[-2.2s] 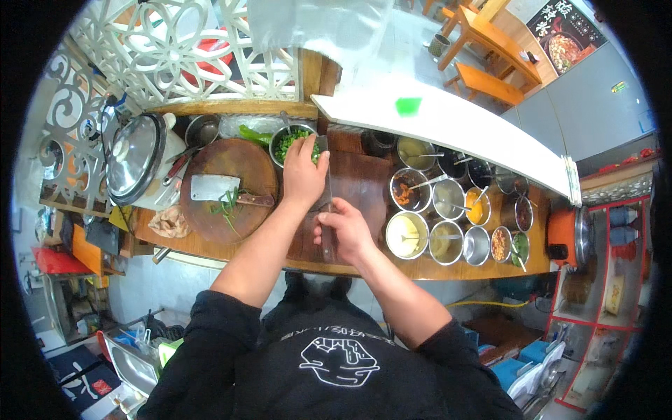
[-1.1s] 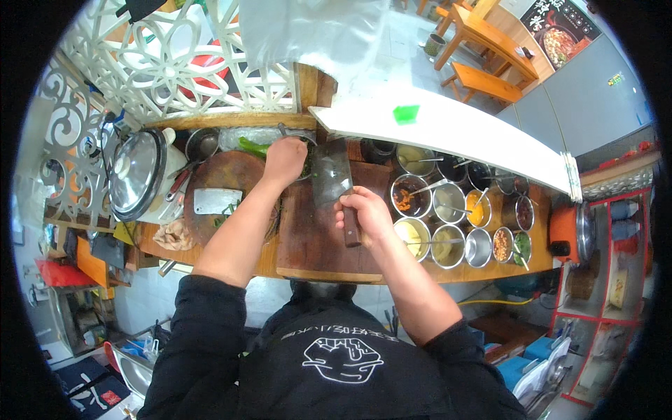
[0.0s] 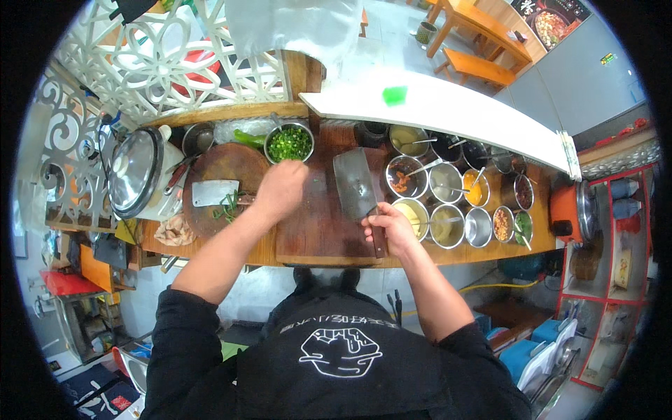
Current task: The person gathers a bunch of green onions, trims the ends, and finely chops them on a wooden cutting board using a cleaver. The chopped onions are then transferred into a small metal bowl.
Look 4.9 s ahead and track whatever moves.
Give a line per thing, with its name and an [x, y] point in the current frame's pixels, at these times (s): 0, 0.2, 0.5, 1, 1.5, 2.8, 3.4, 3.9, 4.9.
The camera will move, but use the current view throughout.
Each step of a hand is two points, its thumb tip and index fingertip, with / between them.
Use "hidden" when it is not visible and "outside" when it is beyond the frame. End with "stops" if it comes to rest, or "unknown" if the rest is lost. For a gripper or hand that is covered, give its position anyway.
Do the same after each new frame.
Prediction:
large cleaver with dark wooden handle: [358, 193] [350, 200] [338, 203] [332, 217] [327, 223] [339, 212] [310, 219] [296, 219] [333, 190]
left hand: [297, 180]/[301, 172] [300, 199]/[302, 190] [297, 194]/[300, 185] [302, 221]/[305, 212] [308, 230]/[304, 214] [287, 191]/[283, 189] [280, 187]/[281, 186] [257, 186]/[257, 180] [274, 158]/[282, 134]
right hand: [370, 217]/[369, 210] [362, 226]/[362, 219] [351, 227]/[349, 220] [352, 243]/[349, 234] [346, 250]/[343, 242] [359, 235]/[355, 225] [319, 245]/[318, 237] [303, 246]/[302, 238] [352, 222]/[346, 212]

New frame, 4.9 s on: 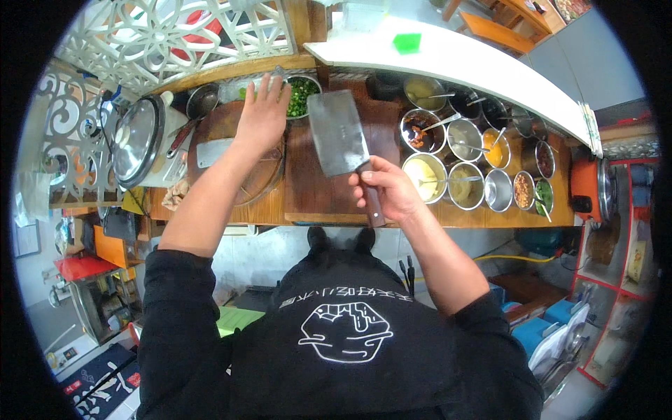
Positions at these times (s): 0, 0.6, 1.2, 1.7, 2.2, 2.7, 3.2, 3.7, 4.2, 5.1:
large cleaver with dark wooden handle: [342, 142] [365, 156] [374, 192] [370, 190] [360, 175] [361, 166] [363, 165] [356, 165] stops
bunch of green onion scraps: [234, 166] [234, 166] [234, 166] [234, 166] [234, 166] [234, 166] [235, 160] [204, 173] [170, 207] [156, 278]
left hand: [280, 112]/[287, 88] [318, 181]/[316, 172] [331, 199]/[326, 200] [291, 101]/[284, 103] [230, 152]/[228, 146] [247, 179]/[226, 161] [239, 172]/[238, 167] [214, 177]/[212, 173] [199, 207]/[195, 207] [185, 273]/[183, 270]
right hand: [364, 176]/[357, 165] [384, 195]/[379, 182] [392, 224]/[389, 213] [385, 222]/[381, 209] [379, 213]/[374, 196] [378, 205]/[376, 187] [380, 205]/[378, 187] [371, 191]/[370, 178] [223, 217]/[209, 171] [183, 274]/[186, 270]

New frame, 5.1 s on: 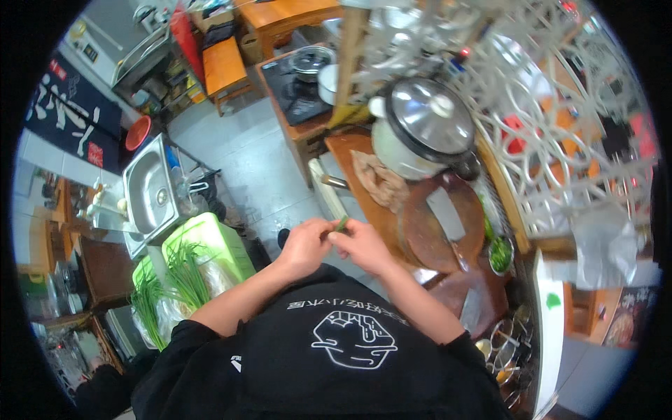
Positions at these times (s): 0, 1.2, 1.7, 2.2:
bunch of green onion scraps: [340, 226] [181, 87] [147, 97] hidden
left hand: [328, 234]/[329, 229] [199, 92]/[206, 90] [153, 102]/[155, 102] [129, 113]/[138, 112]
right hand: [330, 235]/[328, 231] [192, 92]/[188, 89] [167, 63]/[165, 64] [140, 63]/[139, 54]

